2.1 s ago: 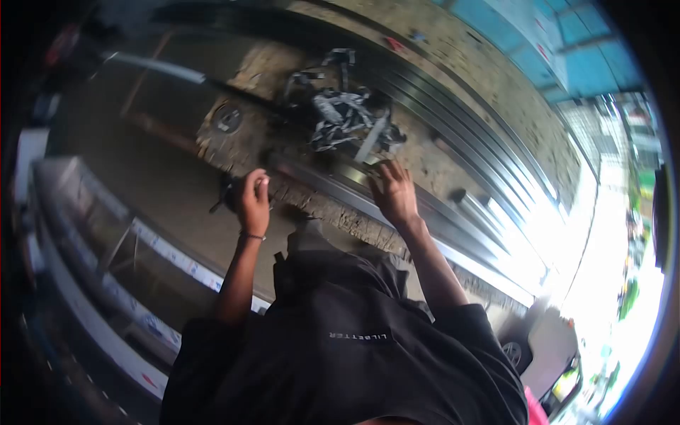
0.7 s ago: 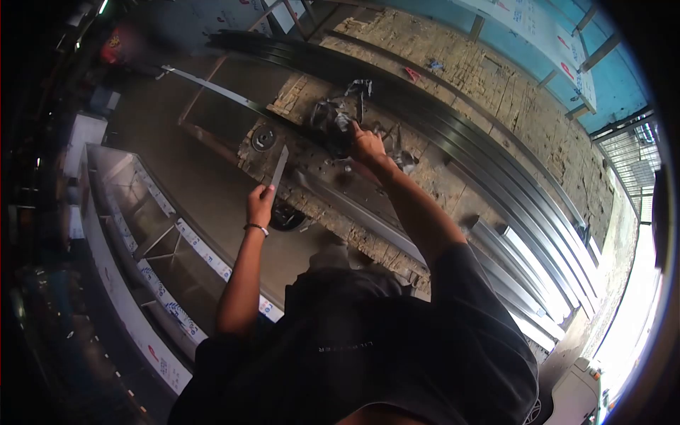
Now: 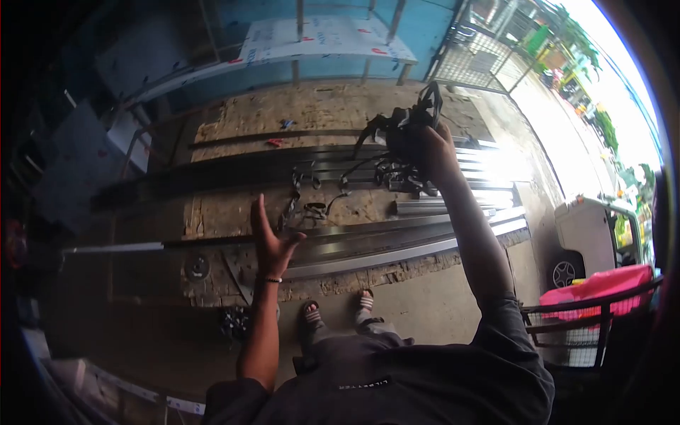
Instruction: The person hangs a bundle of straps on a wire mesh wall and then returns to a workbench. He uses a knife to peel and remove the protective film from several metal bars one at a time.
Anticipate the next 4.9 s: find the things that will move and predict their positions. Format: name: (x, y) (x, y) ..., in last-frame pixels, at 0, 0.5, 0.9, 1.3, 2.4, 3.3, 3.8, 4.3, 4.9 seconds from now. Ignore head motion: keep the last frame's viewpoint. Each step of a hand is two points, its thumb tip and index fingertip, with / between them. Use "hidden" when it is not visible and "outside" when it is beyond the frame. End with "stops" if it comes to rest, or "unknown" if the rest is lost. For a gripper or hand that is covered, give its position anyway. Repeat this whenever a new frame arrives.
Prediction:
tangled bundle of black straps: (409, 143) (551, 230) (557, 276) (570, 293) (585, 186) (542, 104) (492, 57) (469, 5) outside
left hand: (308, 237)/(258, 197) (525, 250)/(525, 238) (568, 261)/(569, 258) (576, 291)/(575, 291) (565, 195)/(557, 180) (545, 104)/(540, 99) (491, 55)/(488, 53) (469, 6)/(464, 3) outside
right hand: (416, 130)/(405, 125) (577, 227)/(576, 219) (557, 287)/(557, 280) (569, 292)/(566, 280) (583, 181)/(583, 181) (539, 105)/(539, 103) (503, 65)/(496, 54) (472, 10)/(469, 5) outside

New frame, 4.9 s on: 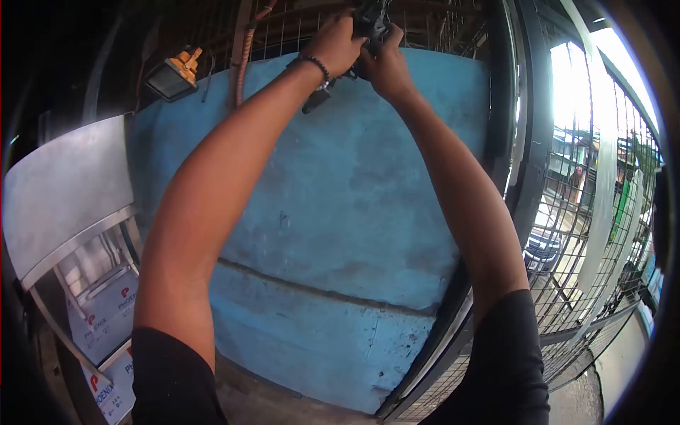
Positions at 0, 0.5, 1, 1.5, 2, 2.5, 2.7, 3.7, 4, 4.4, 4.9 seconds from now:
left hand: (365, 35)/(359, 15) (351, 16)/(356, 7) (362, 18)/(365, 14) (363, 22)/(362, 8) (365, 28)/(372, 23) (366, 25)/(364, 24) (372, 25)/(368, 22) (355, 21)/(359, 11) (333, 128)/(328, 115) outside unknown
right hand: (356, 47)/(376, 33) (365, 31)/(377, 25) (379, 28)/(384, 14) (374, 31)/(374, 23) (373, 39)/(375, 28) (382, 34)/(380, 22) (385, 32)/(383, 22) (391, 24)/(384, 15) (434, 49)/(440, 31) (339, 252)/(325, 244) outside

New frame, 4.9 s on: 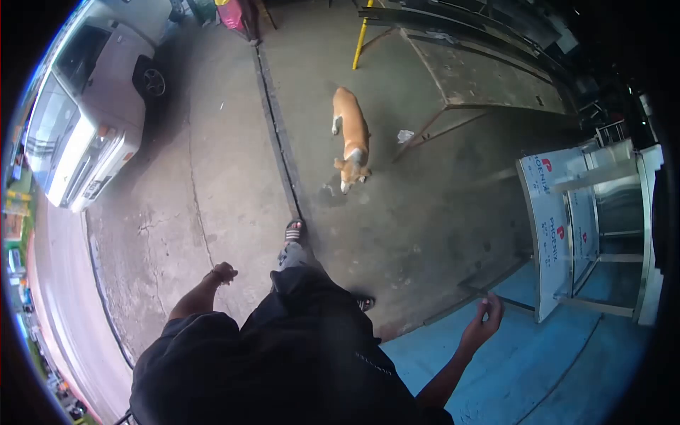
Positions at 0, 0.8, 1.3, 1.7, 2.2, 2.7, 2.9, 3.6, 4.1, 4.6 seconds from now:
left hand: (236, 272)/(232, 279) (202, 145)/(204, 151) (211, 95)/(208, 99) (250, 5)/(248, 8) outside outside outside (447, 5)/(450, 7) stops
right hand: (486, 299)/(490, 292) (354, 79)/(357, 83) (360, 1)/outside outside (436, 9)/(438, 10) (441, 5)/(442, 6) (437, 5)/(439, 6) (432, 5)/(436, 6) (439, 6)/(436, 6) (432, 6)/(430, 6)

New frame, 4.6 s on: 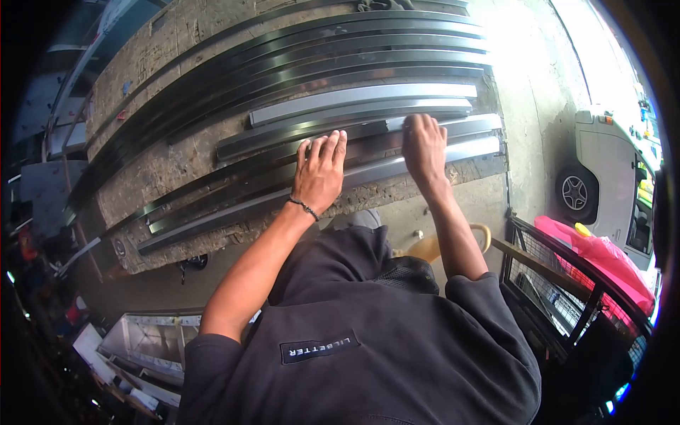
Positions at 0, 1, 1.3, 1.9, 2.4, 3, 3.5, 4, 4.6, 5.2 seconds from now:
long metal bar with protective film: (244, 169) (244, 169) (244, 169) (244, 169) (244, 169) (244, 169) (244, 169) (244, 169) (244, 169) (176, 145)
left hand: (337, 162)/(344, 133) (336, 167)/(346, 132) (337, 169)/(346, 133) (337, 166)/(343, 133) (336, 169)/(343, 133) (336, 170)/(342, 134) (288, 153)/(308, 149) (158, 267)/(160, 265) (183, 265)/(182, 264) (199, 232)/(196, 233)
right hand: (403, 127)/(409, 123) (398, 131)/(398, 125) (421, 125)/(420, 118) (442, 105)/(439, 106) (394, 123)/(388, 121) (431, 97)/(424, 93) (304, 165)/(302, 156) (163, 269)/(148, 262) (145, 221)/(139, 218) (161, 213)/(155, 189)

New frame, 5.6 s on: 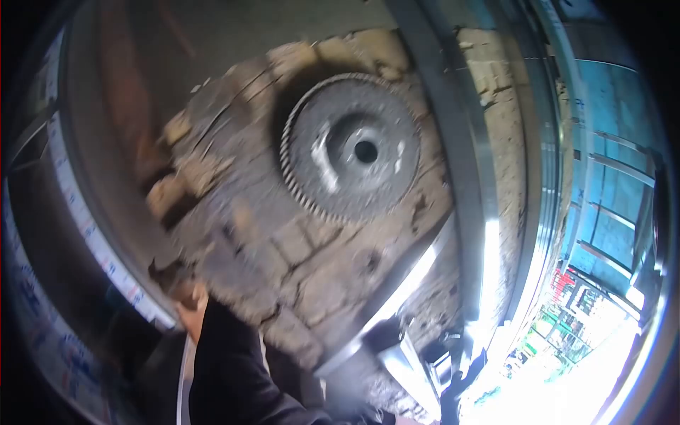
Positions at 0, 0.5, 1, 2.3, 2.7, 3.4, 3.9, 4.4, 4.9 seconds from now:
flat steel knife blade: (391, 301) (391, 301) (411, 278) (340, 298) (472, 422) (515, 368) (490, 361) (490, 415) (467, 424)
long metal bar with protective film: (478, 191) (391, 199) (420, 203) (437, 321) (422, 328) (461, 407) (447, 396) (393, 360) (416, 389)
left hand: (240, 173)/(234, 165) (234, 259)/(231, 248) (403, 309)/(373, 295) (367, 297)/(334, 307) outside (515, 371)/(518, 360) (495, 372)/(486, 358) (490, 421)/(496, 414) outside/(472, 424)
right hand: (460, 371)/(481, 351) (456, 360)/(466, 356) (482, 364)/(482, 360) (505, 394)/(466, 396) (473, 388)/(447, 389) (462, 413)/(457, 403) outside/(486, 400) (429, 424)/(433, 420) outside/(434, 418)

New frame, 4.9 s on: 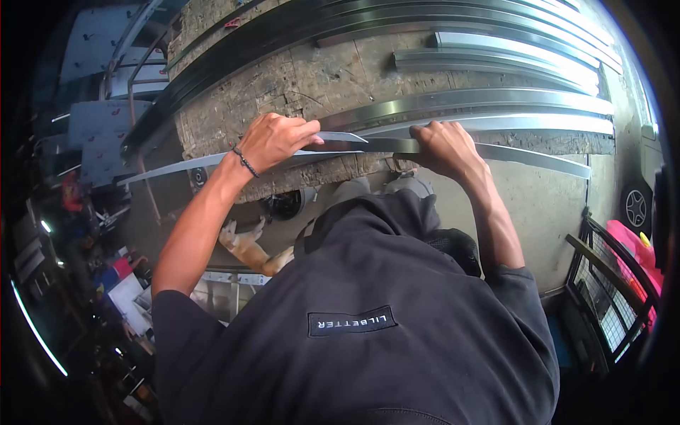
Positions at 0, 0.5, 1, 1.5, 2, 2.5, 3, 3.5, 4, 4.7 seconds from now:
flat steel knife blade: (317, 135) (310, 125) (304, 125) (315, 125) (359, 149) (361, 150) (267, 148) (316, 156) (305, 168) (331, 191)
long metal bar with protective film: (356, 145) (346, 147) (341, 145) (340, 143) (325, 142) (331, 141) (315, 135) (316, 134) (311, 140) (315, 153)
left hand: (314, 137)/(307, 134) (314, 130)/(305, 126) (316, 132)/(305, 127) (327, 136)/(314, 128) (356, 155)/(355, 143) (345, 152)/(346, 142) (270, 151)/(266, 150) (317, 160)/(310, 168) (305, 172)/(299, 180) (329, 200)/(329, 209)
right hand: (403, 153)/(422, 140) (395, 159)/(419, 143) (397, 155)/(419, 139) (400, 152)/(421, 138) (403, 154)/(417, 136) (404, 150)/(418, 131) (401, 140)/(414, 121) (396, 143)/(412, 121) (393, 141)/(421, 129) (390, 162)/(425, 150)

